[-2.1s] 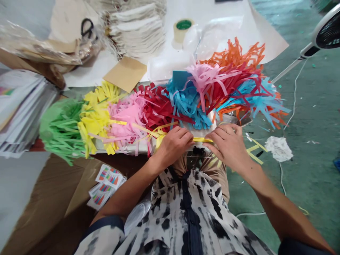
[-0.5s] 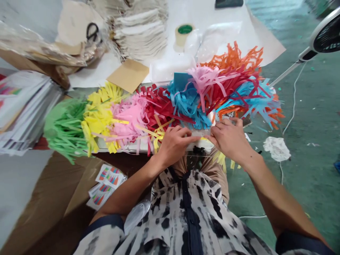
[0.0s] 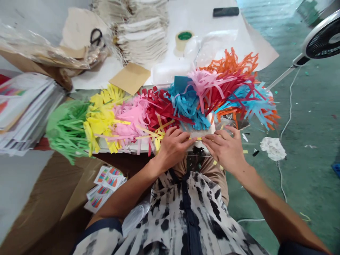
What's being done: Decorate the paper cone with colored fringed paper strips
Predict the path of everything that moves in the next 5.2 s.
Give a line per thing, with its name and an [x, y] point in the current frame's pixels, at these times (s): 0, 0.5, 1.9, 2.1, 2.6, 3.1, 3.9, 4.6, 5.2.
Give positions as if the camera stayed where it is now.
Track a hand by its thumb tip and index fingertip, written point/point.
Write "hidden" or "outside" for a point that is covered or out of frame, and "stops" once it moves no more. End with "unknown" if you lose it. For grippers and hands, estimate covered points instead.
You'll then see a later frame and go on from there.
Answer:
yellow fringed paper tassel: [199, 140] [195, 139] [175, 155] [170, 153] [145, 144] [142, 149] [157, 161] [170, 168] [178, 169]
left hand: [185, 142]/[196, 140] [188, 141]/[190, 138] [177, 137]/[172, 138] [173, 135]/[170, 136] [140, 125]/[139, 124] [140, 132]/[143, 134] [176, 155]/[176, 156] [185, 154]/[176, 148] [195, 156]/[190, 155]
right hand: [205, 141]/[202, 140] [206, 136]/[204, 142] [172, 128]/[170, 124] [167, 127]/[167, 126] [164, 76]/[167, 77] [160, 74]/[155, 70] [175, 155]/[178, 151] [184, 153]/[184, 152] [193, 154]/[194, 151]

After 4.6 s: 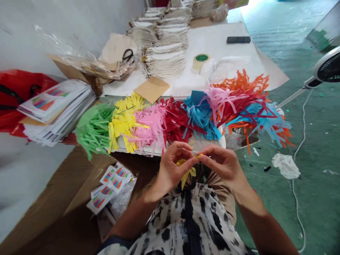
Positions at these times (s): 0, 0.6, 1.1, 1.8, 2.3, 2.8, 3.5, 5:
yellow fringed paper tassel: [187, 170] [194, 172] [193, 164] [199, 145] [211, 86] [211, 94] stops
pile of pink fringed paper: [150, 125] [150, 125] [150, 125] [150, 125] [147, 121] [144, 113] [139, 115] [139, 115]
pile of red fringed paper: [175, 122] [175, 122] [175, 122] [175, 122] [177, 122] [174, 120] [166, 121] [166, 121]
left hand: [201, 159]/[192, 153] [210, 162]/[204, 161] [208, 161]/[208, 162] [193, 148]/[189, 150] [170, 131]/[175, 120] [165, 125]/[175, 114] [125, 144]/[131, 145] [120, 134]/[122, 134]
right hand: [200, 158]/[199, 158] [208, 160]/[208, 157] [211, 159]/[211, 160] [225, 121]/[219, 122] [212, 111]/[206, 109] [216, 115]/[209, 112] [128, 135]/[127, 136] unknown

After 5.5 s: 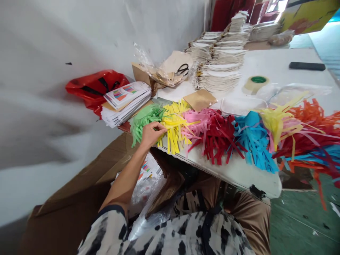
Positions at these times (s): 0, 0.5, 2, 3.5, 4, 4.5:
yellow fringed paper tassel: hidden hidden [255, 85] hidden hidden [285, 185]
pile of yellow fringed paper: [174, 124] [174, 123] [179, 125] [167, 114] stops
pile of pink fringed paper: [197, 123] [197, 123] [197, 123] [199, 124] [191, 114] [187, 114]
pile of red fringed paper: [219, 135] [219, 135] [219, 135] [219, 135] [219, 135] [219, 128]
left hand: [167, 129]/[164, 130] [166, 122]/[167, 123] [169, 124]/[170, 115] [193, 129]/[201, 117] [188, 112]/[194, 100] [212, 127]/[222, 121]

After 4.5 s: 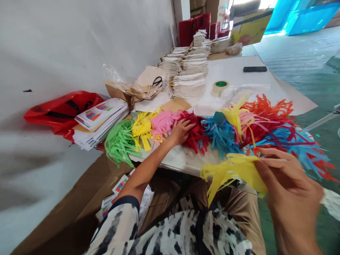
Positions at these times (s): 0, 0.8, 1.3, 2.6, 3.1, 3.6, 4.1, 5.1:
yellow fringed paper tassel: [239, 172] [236, 207] [224, 193] [225, 169] [224, 168] [241, 172] [227, 169] [232, 168]
left hand: [188, 131]/[195, 124] [238, 205]/[227, 200] [212, 172]/[211, 163] [213, 164]/[210, 167] [214, 160]/[208, 160] [220, 174]/[232, 174] [215, 182]/[221, 176] [229, 175]/[228, 172]
right hand: [256, 162]/[257, 163] [242, 200]/[236, 164] [236, 185]/[236, 188] [239, 171]/[241, 173] [239, 169]/[244, 174] [280, 175]/[278, 168] [240, 184]/[235, 174] [239, 177]/[236, 173]

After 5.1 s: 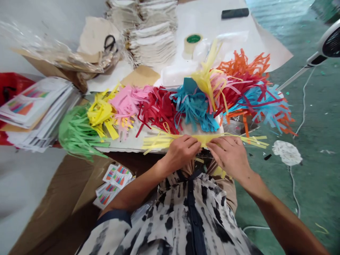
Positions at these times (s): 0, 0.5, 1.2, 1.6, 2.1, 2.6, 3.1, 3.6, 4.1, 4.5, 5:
yellow fringed paper tassel: [203, 141] [198, 139] [196, 139] [189, 140] [203, 140] [199, 139] [200, 139] [204, 140] [204, 140] [200, 138] [201, 138]
left hand: [201, 149]/[200, 146] [185, 138]/[183, 141] [189, 136]/[192, 130] [164, 138]/[168, 142] [196, 143]/[197, 144] [187, 136]/[182, 137] [192, 140]/[198, 139] [197, 142]/[197, 143] [200, 138]/[196, 139] [191, 135]/[186, 135] [189, 137]/[197, 137]
right hand: [210, 148]/[208, 145] [211, 138]/[215, 142] [208, 142]/[204, 138] [218, 149]/[211, 147] [209, 143]/[208, 144] [214, 139]/[216, 141] [211, 143]/[205, 142] [211, 144]/[213, 145] [206, 140]/[208, 140] [213, 139]/[214, 140] [212, 140]/[206, 141]

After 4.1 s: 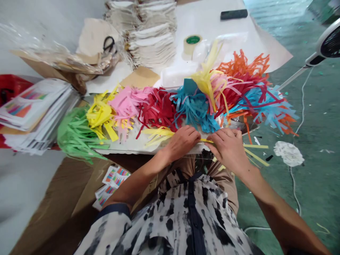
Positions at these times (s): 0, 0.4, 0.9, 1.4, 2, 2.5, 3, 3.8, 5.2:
yellow fringed paper tassel: [205, 141] [201, 140] [201, 139] [199, 139] [194, 137] [182, 177] [188, 169] [152, 146] [161, 162]
left hand: [201, 139]/[197, 140] [192, 136]/[187, 136] [190, 138]/[198, 139] [193, 141]/[194, 140] [194, 140]/[194, 138] [197, 155]/[193, 152] [200, 150]/[195, 148] [149, 124]/[149, 124] [172, 150]/[171, 151]
right hand: [207, 141]/[209, 141] [214, 140]/[214, 141] [213, 141]/[207, 142] [210, 138]/[208, 146] [204, 136]/[198, 137] [203, 140]/[198, 140] [199, 140]/[197, 140] [169, 86]/[173, 76] [178, 148]/[178, 144]

